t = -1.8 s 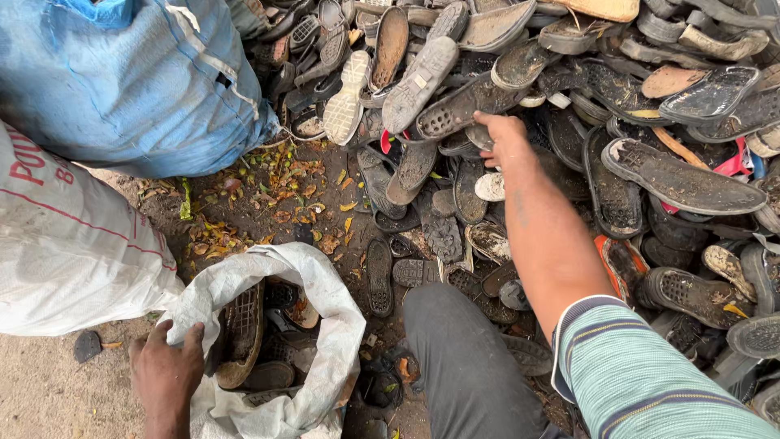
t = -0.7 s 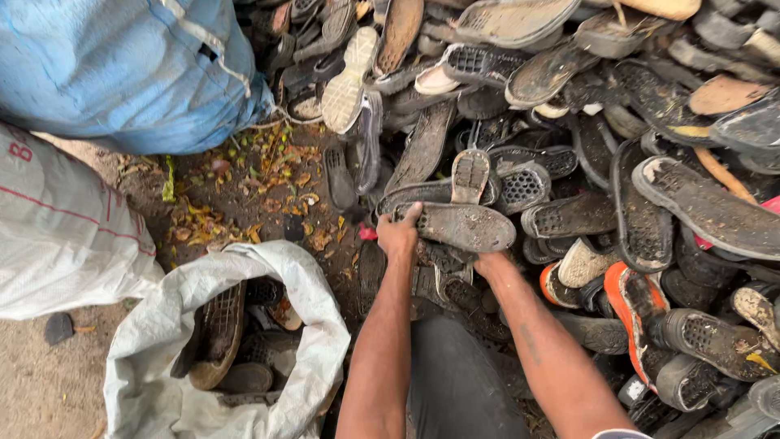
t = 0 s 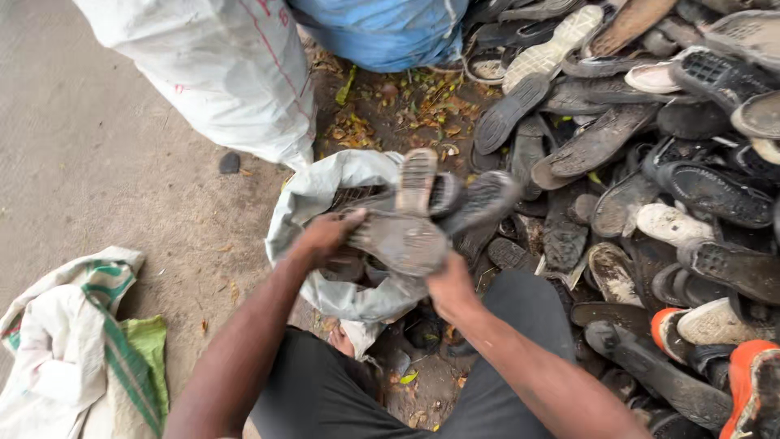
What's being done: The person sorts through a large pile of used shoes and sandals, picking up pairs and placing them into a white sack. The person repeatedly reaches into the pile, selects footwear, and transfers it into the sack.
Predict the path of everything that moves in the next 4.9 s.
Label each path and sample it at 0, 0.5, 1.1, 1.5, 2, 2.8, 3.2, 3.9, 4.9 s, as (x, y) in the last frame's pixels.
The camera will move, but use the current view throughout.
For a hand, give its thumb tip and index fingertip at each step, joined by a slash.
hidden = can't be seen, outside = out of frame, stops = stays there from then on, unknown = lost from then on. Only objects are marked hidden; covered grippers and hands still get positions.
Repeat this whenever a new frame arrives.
open white woven sack: (347, 238) (373, 259) (377, 268) (309, 254) (359, 234) (359, 234) (359, 234) (359, 234) (395, 269)
bunch of gray-brown soles: (408, 232) (355, 262) (360, 252) (337, 244) (337, 244) hidden hidden hidden hidden
gray sole with yellow fleck: hidden hidden hidden hidden (586, 186) outside (742, 326) (367, 269) (375, 295)
large dirty soles with pale rim: outside outside outside outside outside outside outside (474, 246) (419, 272)
left hand: (365, 213)/(366, 228) (290, 199)/(283, 204) (291, 194)/(279, 192) (267, 194)/(241, 173) (427, 191)/(409, 178) outside/(769, 241) (747, 328)/(733, 320) (365, 263)/(353, 266) (400, 356)/(384, 364)
right hand: (421, 272)/(418, 250) (368, 284)/(370, 284) (364, 260)/(365, 264) (435, 235)/(441, 222) (576, 207)/(562, 208) outside outside (493, 297)/(485, 285) (387, 316)/(393, 296)

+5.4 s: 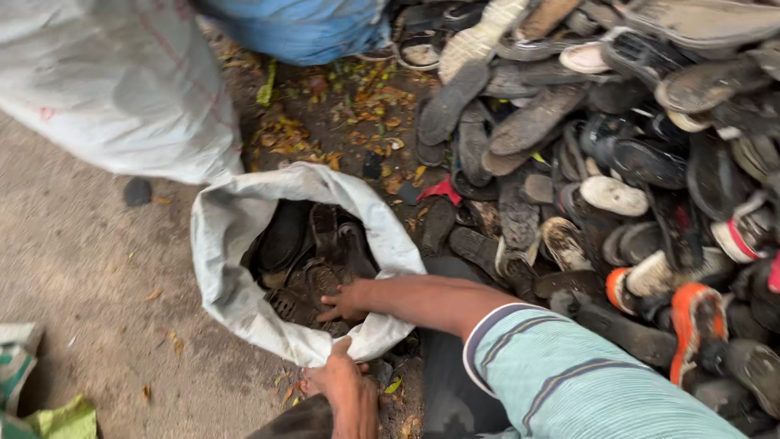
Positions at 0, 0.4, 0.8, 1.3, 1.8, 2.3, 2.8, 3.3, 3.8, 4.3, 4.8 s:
open white woven sack: (305, 262) (309, 251) (503, 187) stops
small black sole with grid heel: (652, 162) (652, 162) (629, 102) (518, 201) (529, 218) (671, 246) (774, 261) (745, 263) (723, 288) (778, 310) outside
orange sole bunched with other soles: (697, 329) (697, 329) (697, 329) (697, 329) (697, 329) (697, 329) (708, 328) (685, 306) (665, 284) (694, 287) (464, 310)
black sole with red marks: hidden (673, 175) (657, 146) (639, 115) (614, 134) (662, 191) (647, 214) (617, 217) (529, 252) hidden hidden
left hand: (345, 343)/(333, 353) (352, 313)/(344, 317) (383, 269)/(371, 256) (498, 228)/(494, 226) (494, 224)/(492, 218) (603, 222)/(604, 224) (694, 240)/(629, 224) (662, 257)/(624, 224) (633, 279)/(628, 261) (644, 291)/(643, 272) (370, 385)/(372, 340)
right hand: (352, 319)/(318, 322) (443, 199)/(446, 171) (593, 150)/(616, 106) (558, 184)/(609, 134) (582, 200)/(605, 157) (768, 258)/outside (749, 294)/(777, 290) (689, 307)/(737, 283) (662, 304)/(699, 268) (695, 303)/(756, 268) (465, 386)/(476, 259)

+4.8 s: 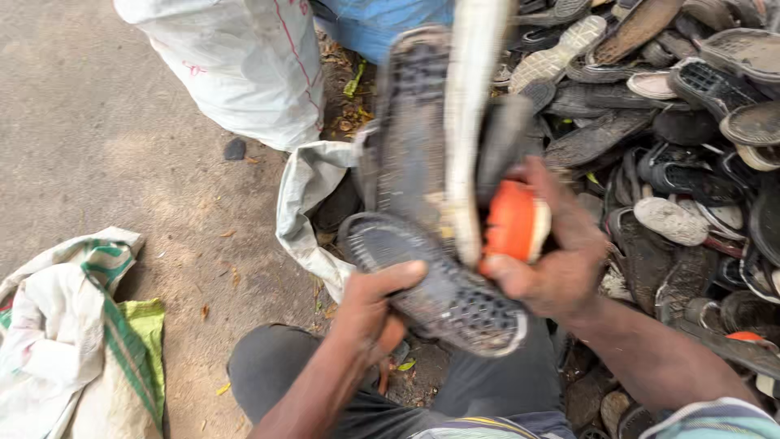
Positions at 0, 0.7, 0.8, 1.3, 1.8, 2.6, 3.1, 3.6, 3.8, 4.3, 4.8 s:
open white woven sack: (329, 219) (329, 219) (329, 219) (329, 219) (402, 232) (393, 226) (388, 231) (383, 228) (376, 223) (370, 233) (356, 237)
small black sole with grid heel: (433, 283) (344, 281) (342, 280) (384, 232) hidden hidden hidden hidden hidden (363, 252) (363, 252)
orange sole bunched with other soles: (506, 219) (362, 230) (369, 236) (398, 226) (403, 213) (348, 187) (317, 194) (281, 202) stops
left hand: (417, 268)/(423, 244) (320, 276)/(308, 273) (320, 274)/(310, 269) (356, 230)/(365, 229) (329, 182)/(302, 182) (295, 157)/(283, 163) (286, 169)/(275, 182) (278, 236)/(255, 242) (336, 281)/(321, 302) (329, 318)/(322, 316) (320, 298)/(312, 302)
right hand: (495, 262)/(525, 168) (375, 236)/(366, 203) (391, 244)/(381, 218) (438, 237)/(462, 212) (449, 231)/(469, 213) (359, 197)/(368, 194) (310, 195)/(320, 193) (335, 252)/(322, 214) (325, 214)/(326, 199) (329, 298)/(321, 247) (330, 235)/(331, 195)

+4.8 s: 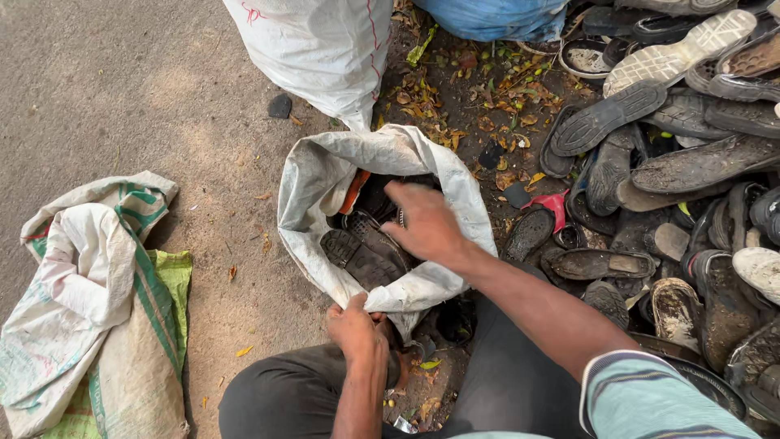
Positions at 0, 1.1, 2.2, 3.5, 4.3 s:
open white woven sack: (384, 222) (356, 229) (389, 229) stops
bunch of dark worn soles: hidden hidden (624, 281) (646, 243) (571, 64)
gray-rimmed black soles: (668, 365) (668, 365) outside (750, 288) outside
left hand: (361, 289)/(350, 291) (431, 229)/(428, 202) (618, 319)/(628, 303) (627, 271)/(597, 245) (575, 120)/(552, 98)
right hand: (385, 225)/(392, 182) (469, 234)/(466, 230) (770, 301)/outside (711, 291)/(725, 314) (730, 340)/(720, 329)

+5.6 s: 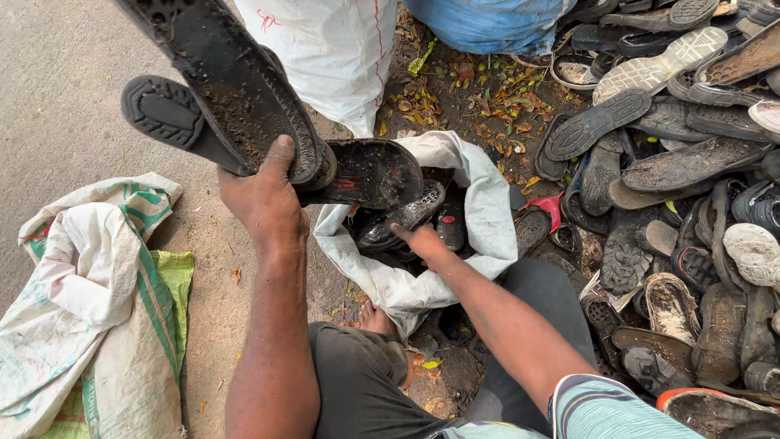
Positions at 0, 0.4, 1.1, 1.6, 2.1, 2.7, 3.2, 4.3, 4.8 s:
open white woven sack: (420, 232) (404, 232) (407, 218) (402, 225) (413, 246) (418, 241) (435, 220) (406, 208) (380, 161)
black sole with red marks: (360, 173) (414, 196) hidden hidden hidden hidden hidden hidden hidden
bunch of dark worn soles: (232, 91) (350, 104) (404, 218) (393, 215) (392, 238) (391, 236) (410, 223) hidden hidden
gray-rimmed black soles: (402, 216) (390, 239) hidden hidden hidden hidden hidden hidden hidden
left hand: (286, 143)/(251, 131) (380, 186)/(343, 160) (422, 252)/(408, 239) (398, 237)/(374, 244) (383, 303)/(365, 301) (388, 298)/(368, 294) (391, 158)/(383, 126) (348, 123)/(350, 114) (295, 147)/(285, 144)
right hand: (393, 230)/(405, 231) (481, 214)/(496, 205) (496, 215)/(498, 209) (490, 220)/(505, 200) (415, 291)/(401, 257) (406, 244)/(392, 202) (424, 182)/(414, 157) (481, 190)/(485, 186) (440, 99)/(463, 63)

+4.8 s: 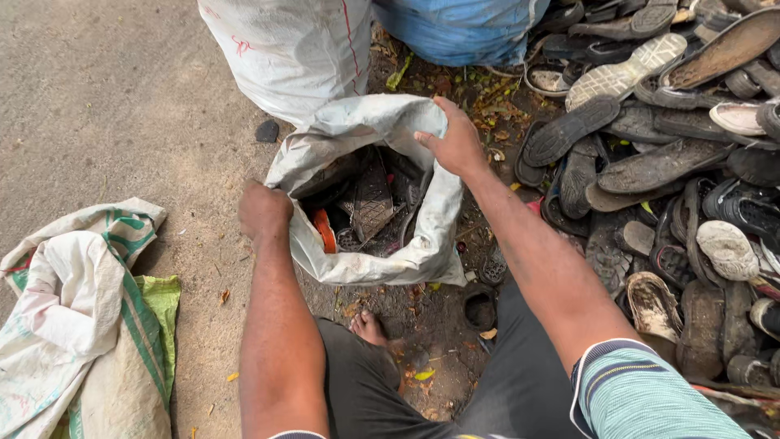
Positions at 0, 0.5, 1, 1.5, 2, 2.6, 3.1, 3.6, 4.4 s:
open white woven sack: (366, 193) (328, 186) (350, 174) stops
dark sandal with red strap: (530, 242) (530, 242) (530, 242) (529, 180) (535, 191) (566, 175) (578, 168) (584, 151) (299, 194)
gray treaded sole bunched with others: hidden (528, 244) (528, 244) (544, 251) (579, 220) (556, 236) (555, 237) (550, 245) (347, 212)
left hand: (272, 194)/(262, 191) (264, 185)/(246, 192) (490, 221)/(482, 212) (482, 186)/(475, 185) (493, 221)/(476, 216) (523, 215)/(518, 208) (534, 211)/(530, 206) (513, 203)/(510, 196) (319, 198)/(307, 205)
right hand: (420, 136)/(441, 98) (425, 213)/(427, 199) (539, 248)/(537, 212) (547, 261)/(539, 243) (571, 217)/(603, 211) (553, 233)/(585, 248) (556, 239)/(559, 235) (551, 237)/(549, 229) (345, 186)/(361, 192)

